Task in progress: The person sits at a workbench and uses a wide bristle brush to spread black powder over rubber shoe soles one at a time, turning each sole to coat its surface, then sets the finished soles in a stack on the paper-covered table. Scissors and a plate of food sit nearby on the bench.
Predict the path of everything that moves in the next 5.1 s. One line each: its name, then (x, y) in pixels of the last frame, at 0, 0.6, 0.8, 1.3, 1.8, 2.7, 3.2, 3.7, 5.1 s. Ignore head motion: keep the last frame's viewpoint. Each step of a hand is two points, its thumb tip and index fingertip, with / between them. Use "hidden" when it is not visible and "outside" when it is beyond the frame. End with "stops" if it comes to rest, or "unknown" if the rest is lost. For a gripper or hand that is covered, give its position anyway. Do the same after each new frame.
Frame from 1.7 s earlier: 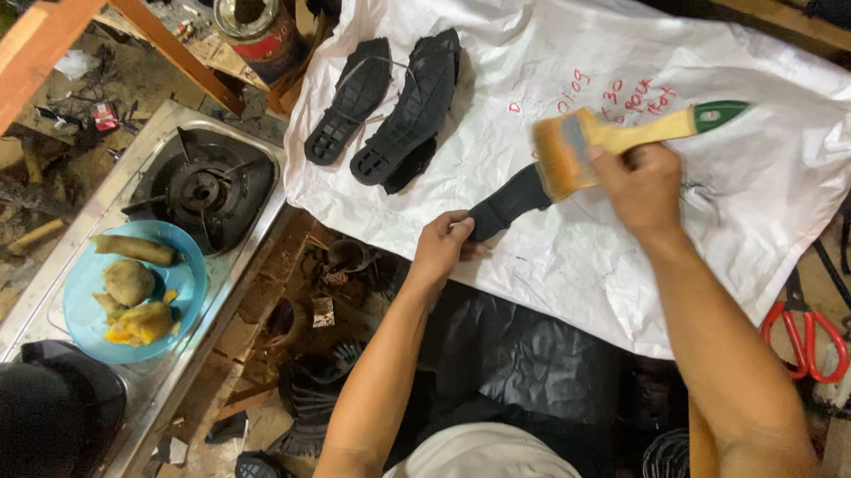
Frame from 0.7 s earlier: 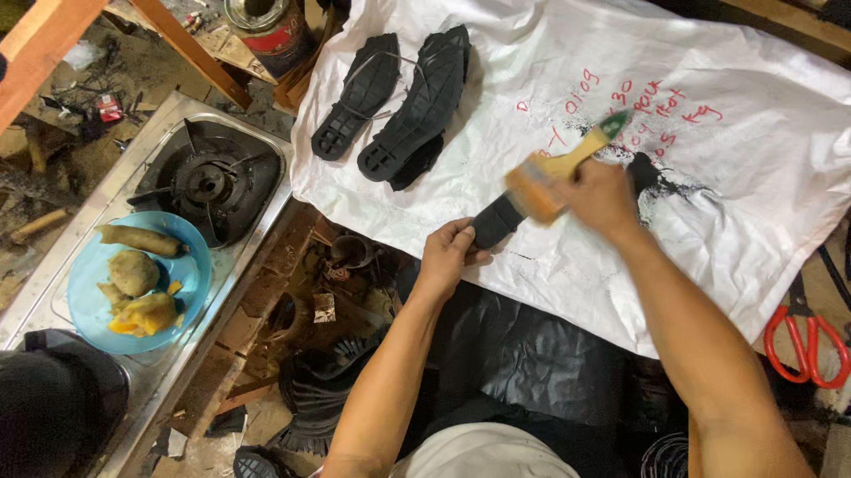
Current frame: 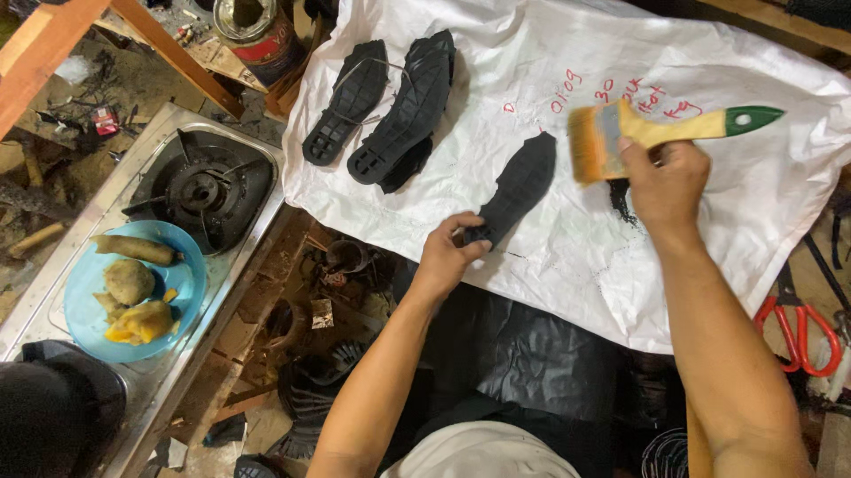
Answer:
wide bristle brush with green-tipped handle: (649, 133) (547, 149) (577, 132) (576, 149) (558, 152) (560, 158) (563, 165) (557, 166) (575, 167)
black rubber shoe sole: (516, 193) (509, 208) (500, 204) (345, 81) (347, 90) (347, 101) stops
thin pale string: (376, 60) (376, 60) (376, 60) hidden hidden (344, 50) (316, 238) hidden hidden
left hand: (485, 243)/(480, 221) (467, 247)/(467, 221) (455, 234)/(460, 213) (308, 111)/(307, 92) (311, 126)/(309, 110) (319, 42)/(324, 47) (324, 262)/(328, 257) (326, 168)/(309, 142) (420, 176)/(401, 147)
right hand: (620, 146)/(625, 142) (552, 154)/(567, 155) (565, 145)/(580, 144) (568, 161)/(577, 160) (556, 164)/(566, 162) (557, 169)/(564, 155) (558, 173)/(566, 167) (555, 177)/(562, 170) (562, 176)/(572, 167)

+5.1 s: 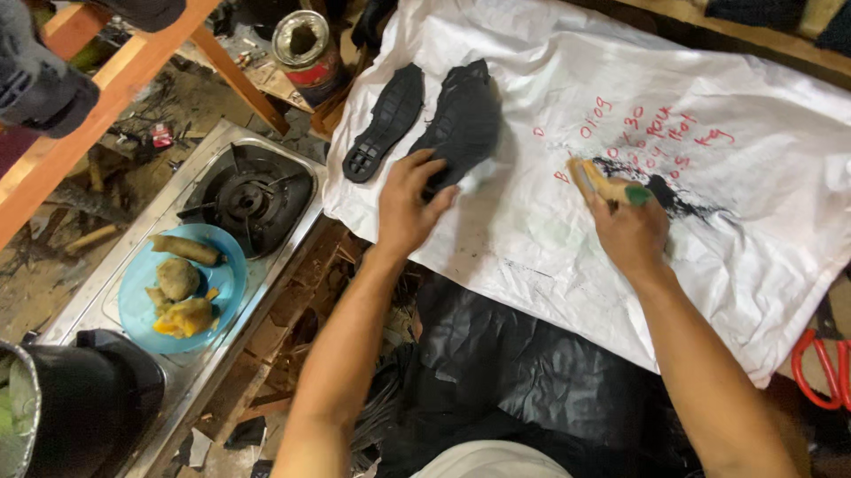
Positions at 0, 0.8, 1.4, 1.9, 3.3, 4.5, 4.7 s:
wide bristle brush with green-tipped handle: (608, 187) (597, 164) (554, 215) (579, 201) (581, 188) (692, 155) (629, 176)
black rubber shoe sole: (460, 133) (540, 218) (554, 198) (570, 184) (547, 217) (540, 227) (530, 234)
left hand: (455, 191)/(438, 162) (495, 264)/(490, 243) (495, 252)/(497, 234) (514, 243)/(506, 225) (503, 259)/(500, 239) (501, 237)/(502, 234) (488, 244)/(490, 243)
right hand: (594, 197)/(605, 188) (576, 183)/(585, 175) (553, 229)/(555, 215) (561, 217)/(571, 207) (575, 196)/(590, 196) (662, 160)/(666, 156) (612, 186)/(615, 184)

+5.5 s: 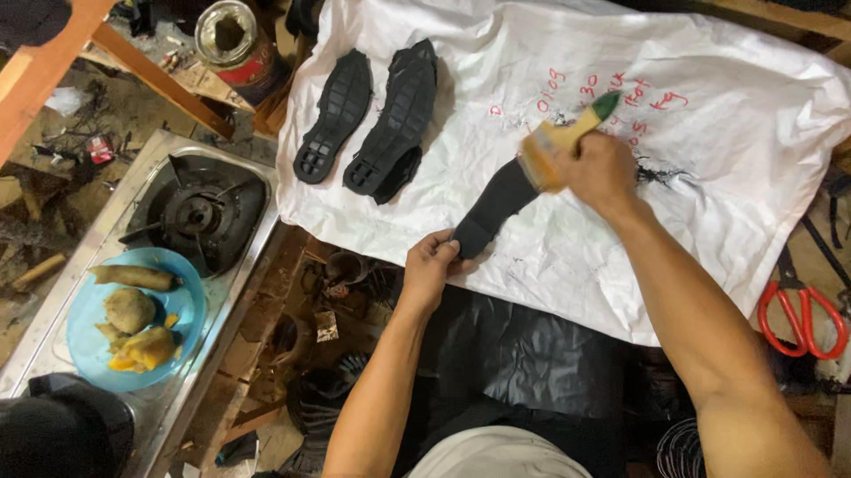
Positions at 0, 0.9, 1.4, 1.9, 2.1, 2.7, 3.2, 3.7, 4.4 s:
wide bristle brush with green-tipped handle: (565, 138) (548, 146) (610, 141) (574, 226) (544, 220) (599, 152) (587, 160) (587, 157) (606, 128)
black rubber shoe sole: (500, 200) (500, 199) (531, 219) (535, 192) (538, 187) (402, 174) (335, 111) stops
black rubber shoe sole: (396, 121) (396, 121) (396, 121) (396, 121) (396, 121) (396, 121) (396, 121) (396, 121) (403, 148)
left hand: (455, 242)/(459, 233) (456, 237)/(463, 227) (479, 258)/(475, 229) (485, 238)/(490, 219) (482, 238)/(492, 223) (367, 200)/(378, 176) (294, 146)/(299, 129) (369, 181)/(343, 149) (388, 189)/(367, 163)
right hand: (545, 154)/(564, 159) (550, 150)/(569, 153) (587, 154)/(589, 150) (557, 244)/(567, 238) (547, 226)/(553, 218) (589, 164)/(603, 173) (579, 172)/(591, 175) (568, 167)/(580, 169) (580, 138)/(594, 149)

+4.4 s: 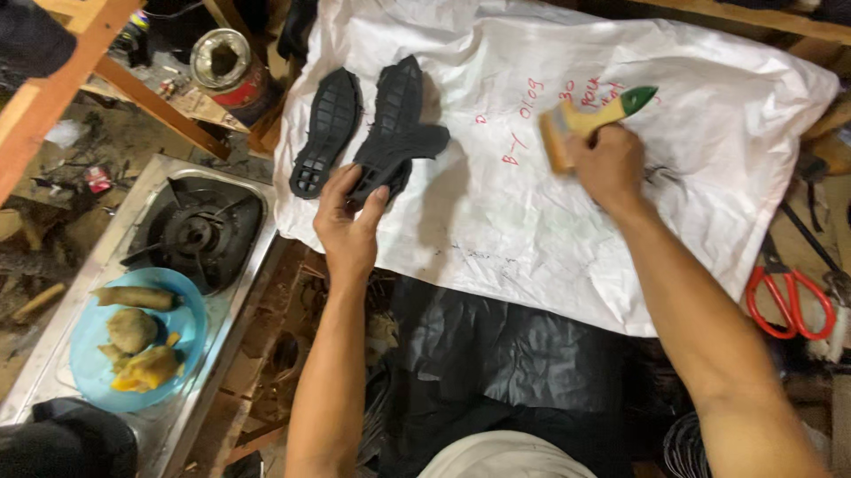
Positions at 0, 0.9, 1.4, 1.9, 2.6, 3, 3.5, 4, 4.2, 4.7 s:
wide bristle brush with green-tipped handle: (588, 123) (547, 164) (532, 163) (543, 164) (502, 196) (549, 130) (520, 198) (557, 119) (583, 115) (629, 129)
black rubber shoe sole: (396, 151) (502, 197) (509, 205) (512, 189) (515, 170) (504, 200) (515, 175) (510, 189) (512, 182) (498, 177)
left hand: (384, 191)/(362, 167) (468, 242)/(463, 220) (470, 248)/(469, 228) (470, 234)/(468, 216) (470, 238)/(464, 215) (459, 247)/(458, 228) (465, 231)/(465, 216) (465, 236)/(463, 217) (469, 242)/(464, 210) (451, 206)/(447, 204)
right hand: (564, 134)/(578, 144) (538, 183)/(545, 174) (538, 166)/(553, 165) (527, 193)/(536, 186) (510, 191)/(516, 183) (538, 144)/(551, 141) (519, 210)/(523, 193) (540, 139)/(556, 138) (569, 127)/(583, 126) (603, 140)/(608, 137)

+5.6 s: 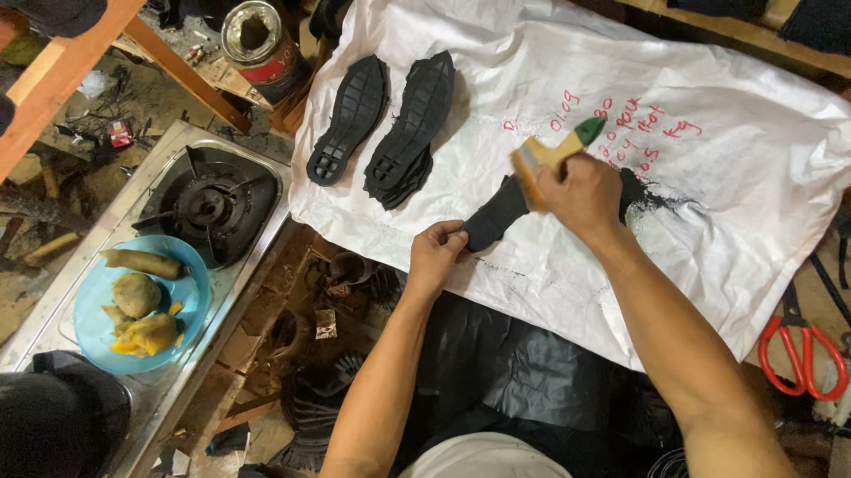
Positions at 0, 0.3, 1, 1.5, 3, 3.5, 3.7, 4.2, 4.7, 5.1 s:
wide bristle brush with green-tipped handle: (556, 155) (599, 138) (608, 161) (520, 215) (596, 161) (497, 139) (586, 140) (579, 187) (576, 195) (580, 153)
black rubber shoe sole: (504, 207) (513, 200) (507, 200) (518, 186) (349, 123) stops
black rubber shoe sole: (415, 122) (415, 122) (415, 122) (415, 122) (415, 122) (414, 119) (397, 149) (456, 161) (510, 220) (519, 216)
left hand: (463, 233)/(464, 224) (464, 234)/(465, 226) (466, 222)/(475, 226) (463, 226)/(478, 231) (335, 162)/(305, 142) (398, 179)/(380, 159) (378, 179)/(361, 162) (458, 199)/(436, 176) (474, 256)/(468, 235) (472, 260)/(470, 238)
right hand: (531, 178)/(546, 187) (572, 155)/(590, 160) (580, 176)/(583, 173) (517, 226)/(525, 212) (583, 167)/(595, 168) (485, 154)/(498, 162) (566, 144)/(580, 153) (560, 198)/(574, 203) (559, 211)/(567, 208) (559, 171)/(576, 175)

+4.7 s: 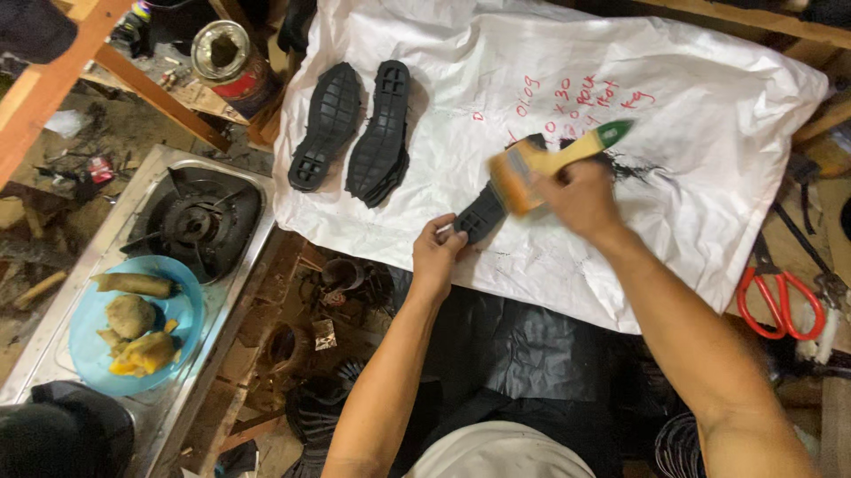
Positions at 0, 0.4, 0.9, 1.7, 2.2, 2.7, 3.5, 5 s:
wide bristle brush with green-tipped handle: (551, 162) (550, 123) (510, 189) (495, 211) (516, 181) (518, 188) (507, 187) (628, 124)
black rubber shoe sole: (493, 199) (502, 194) (507, 179) (505, 181) (501, 178) (504, 180) (503, 170) (494, 178)
left hand: (462, 235)/(454, 217) (461, 239)/(456, 220) (460, 238)/(455, 217) (461, 238)/(452, 213) (461, 236)/(453, 214) (465, 236)/(454, 211) (466, 235)/(455, 210) (452, 212)/(444, 206)
right hand: (537, 179)/(544, 176) (532, 142)/(549, 145) (507, 206)/(511, 191) (502, 213)/(509, 198) (522, 186)/(525, 171) (518, 205)/(519, 195) (510, 186)/(518, 181) (603, 135)/(611, 141)

